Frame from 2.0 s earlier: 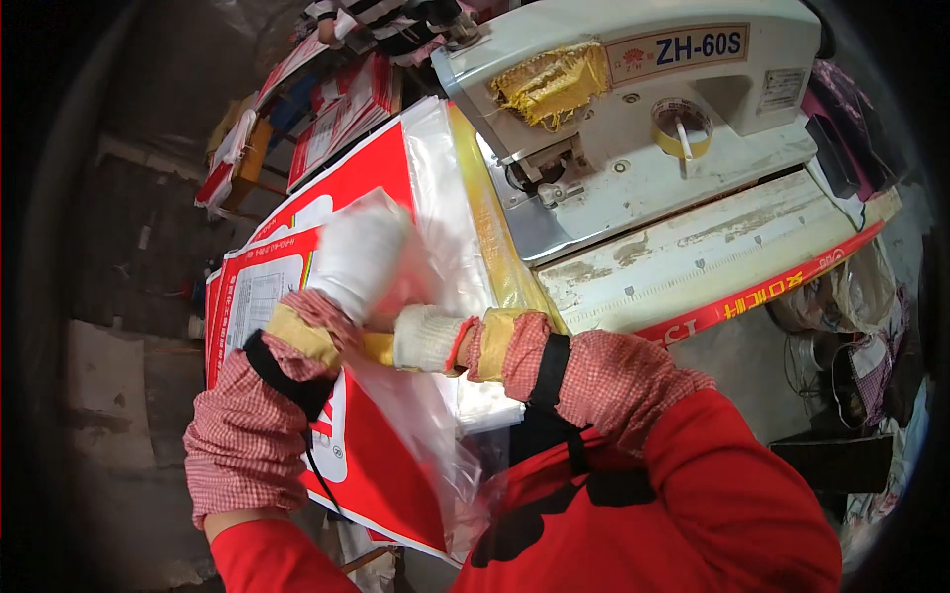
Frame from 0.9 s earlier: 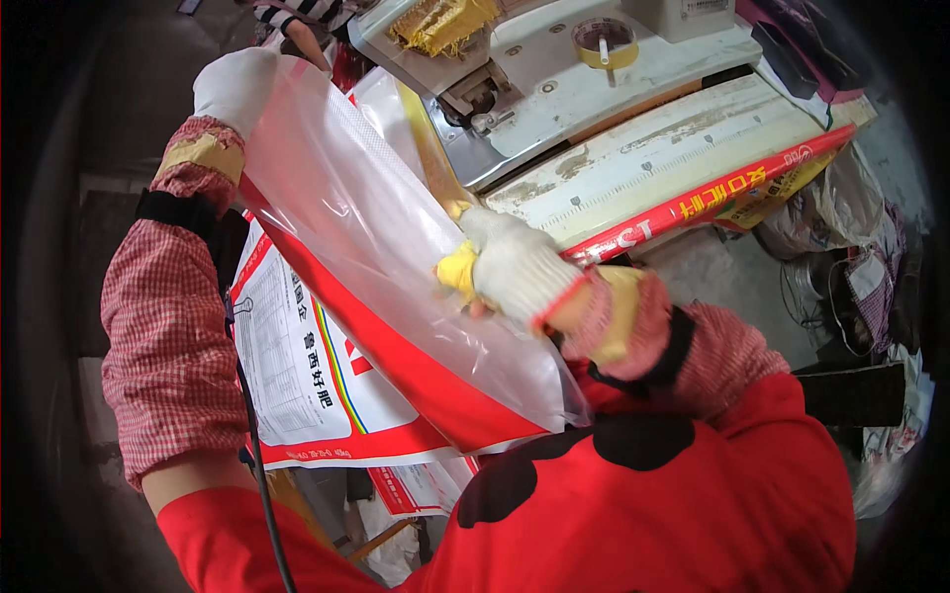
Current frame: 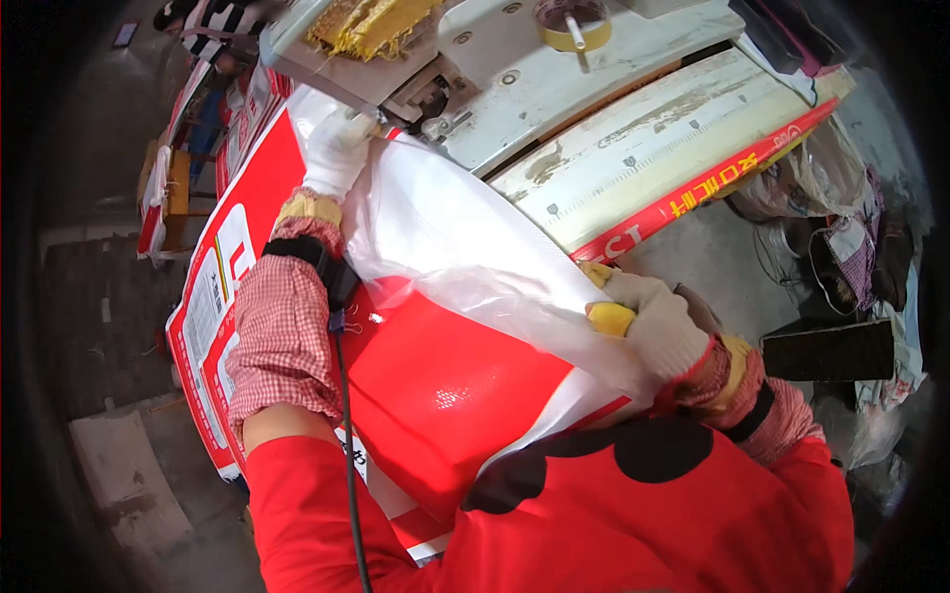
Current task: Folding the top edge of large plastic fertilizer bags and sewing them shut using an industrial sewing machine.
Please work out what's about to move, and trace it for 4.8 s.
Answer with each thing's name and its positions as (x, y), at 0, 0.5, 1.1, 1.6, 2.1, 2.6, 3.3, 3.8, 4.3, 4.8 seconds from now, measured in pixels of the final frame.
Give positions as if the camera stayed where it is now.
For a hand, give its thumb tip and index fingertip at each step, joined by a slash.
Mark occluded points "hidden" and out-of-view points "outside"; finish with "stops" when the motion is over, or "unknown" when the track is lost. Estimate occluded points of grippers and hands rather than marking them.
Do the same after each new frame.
red and white LUXI fertilizer bag: (438, 363) (419, 333) (416, 294) (347, 258) (310, 239) (334, 271) (288, 252) (298, 330) (302, 256) (314, 205)
left hand: (371, 128)/(378, 124) (352, 104)/(359, 98) (461, 163)/(453, 131) (370, 347)/(316, 329) (289, 362)/(262, 342) (519, 455)/(524, 447) (387, 436)/(380, 425) (458, 519)/(445, 513) (557, 435)/(570, 402) (431, 318)/(437, 306)
right hand: (591, 314)/(580, 299) (557, 299)/(549, 268) (439, 160)/(437, 151) (424, 170)/(424, 176) (430, 148)/(431, 141) (509, 311)/(498, 290) (442, 213)/(455, 212) (367, 226)/(373, 224) (373, 214)/(367, 211) (461, 214)/(467, 213)

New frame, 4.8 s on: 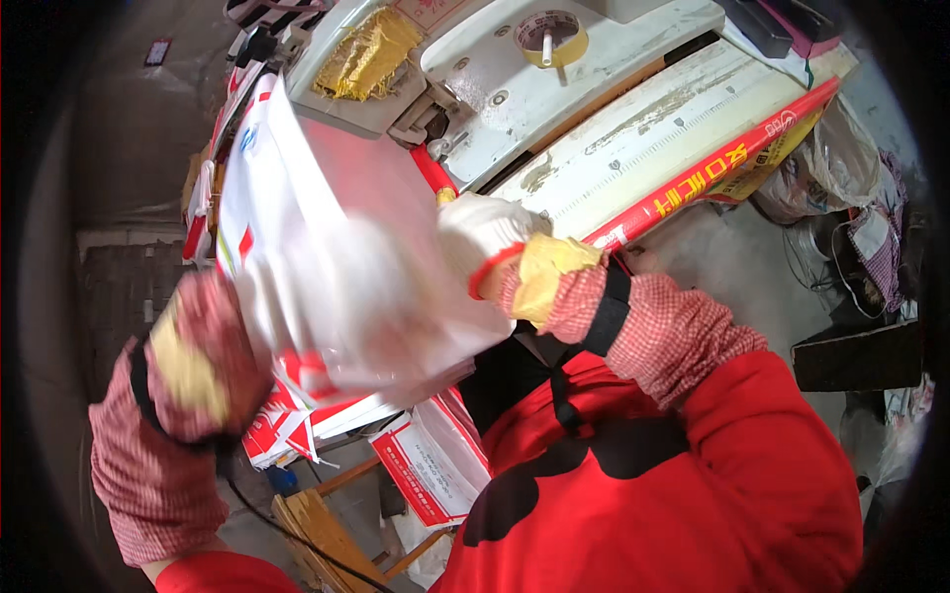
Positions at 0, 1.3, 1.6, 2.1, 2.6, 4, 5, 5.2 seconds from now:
red and white LUXI fertilizer bag: (327, 222) (319, 390) (374, 363) (345, 401) (374, 370) (451, 477) (358, 500) (358, 500)
left hand: (408, 310)/(413, 301) (328, 574)/(324, 562) (416, 538)/(424, 517) (408, 513)/(419, 495) (403, 508)/(411, 498) (539, 528)/(546, 524) (351, 411)/(342, 411) (358, 403)/(347, 401)
right hand: (463, 226)/(470, 224) (383, 561)/(393, 540) (473, 474)/(470, 456) (442, 235)/(427, 222) (507, 315)/(513, 311) (427, 388)/(429, 388) outside outside

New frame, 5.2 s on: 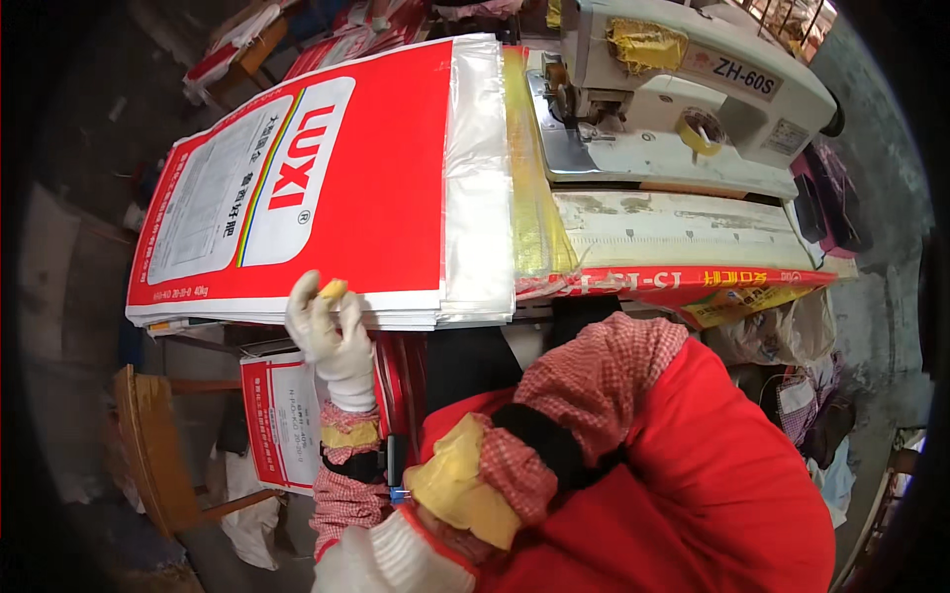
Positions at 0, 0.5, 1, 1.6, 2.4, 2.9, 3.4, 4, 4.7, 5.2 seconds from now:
red and white LUXI fertilizer bag: (312, 185) (312, 185) (312, 185) (314, 180) (309, 189) (310, 189) (295, 239) (310, 280) (390, 224) (382, 246)
left hand: (348, 295)/(339, 285) (477, 180)/(458, 169) (454, 157)/(451, 160) (462, 149)/(451, 147) (434, 126)/(444, 134) (312, 140)/(310, 147) (406, 386)/(417, 379) (436, 56)/(435, 46) outside outside
right hand: outside/(325, 585) (251, 517)/(254, 493) (302, 456)/(295, 436) (462, 157)/(474, 159) (450, 154)/(462, 147) (390, 359)/(381, 345) (453, 102)/(432, 106) (364, 219)/(351, 201) (524, 282)/(517, 260) (526, 255)/(532, 234)

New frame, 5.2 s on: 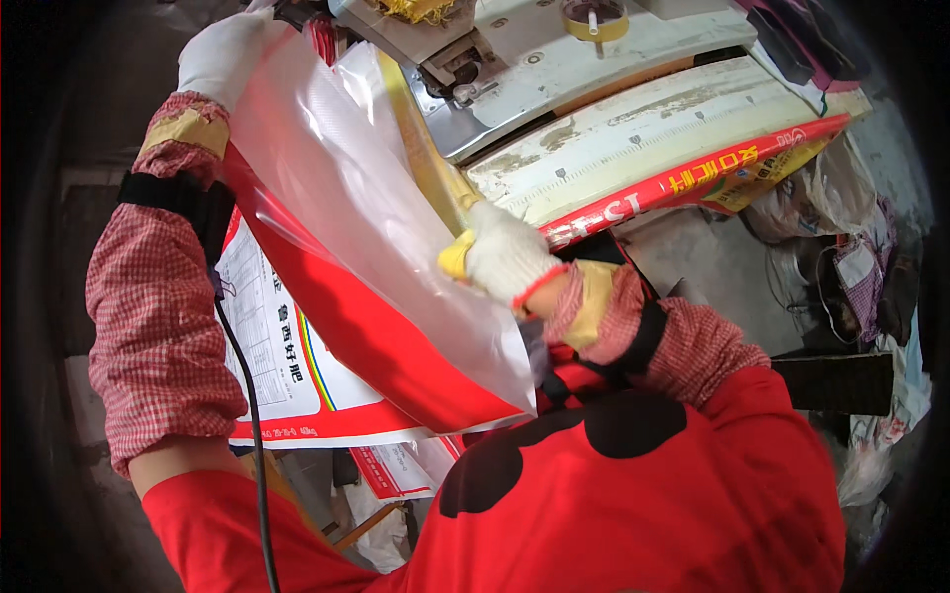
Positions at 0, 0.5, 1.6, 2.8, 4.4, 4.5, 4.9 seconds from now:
red and white LUXI fertilizer bag: (371, 274) (375, 324) (419, 290) (401, 200) (337, 171) (333, 183) (333, 200)
left hand: (260, 22)/(256, 20) (304, 25)/(297, 30) (421, 110)/(426, 107) (338, 29)/(342, 20) (392, 353)/(388, 333) (421, 337)/(419, 330) (433, 387)/(428, 365)
right hand: (452, 254)/(460, 225) (368, 269)/(368, 256) (581, 330)/(578, 276) (513, 130)/(503, 120) (480, 230)/(482, 215) (457, 146)/(473, 141) (460, 115)/(478, 138)

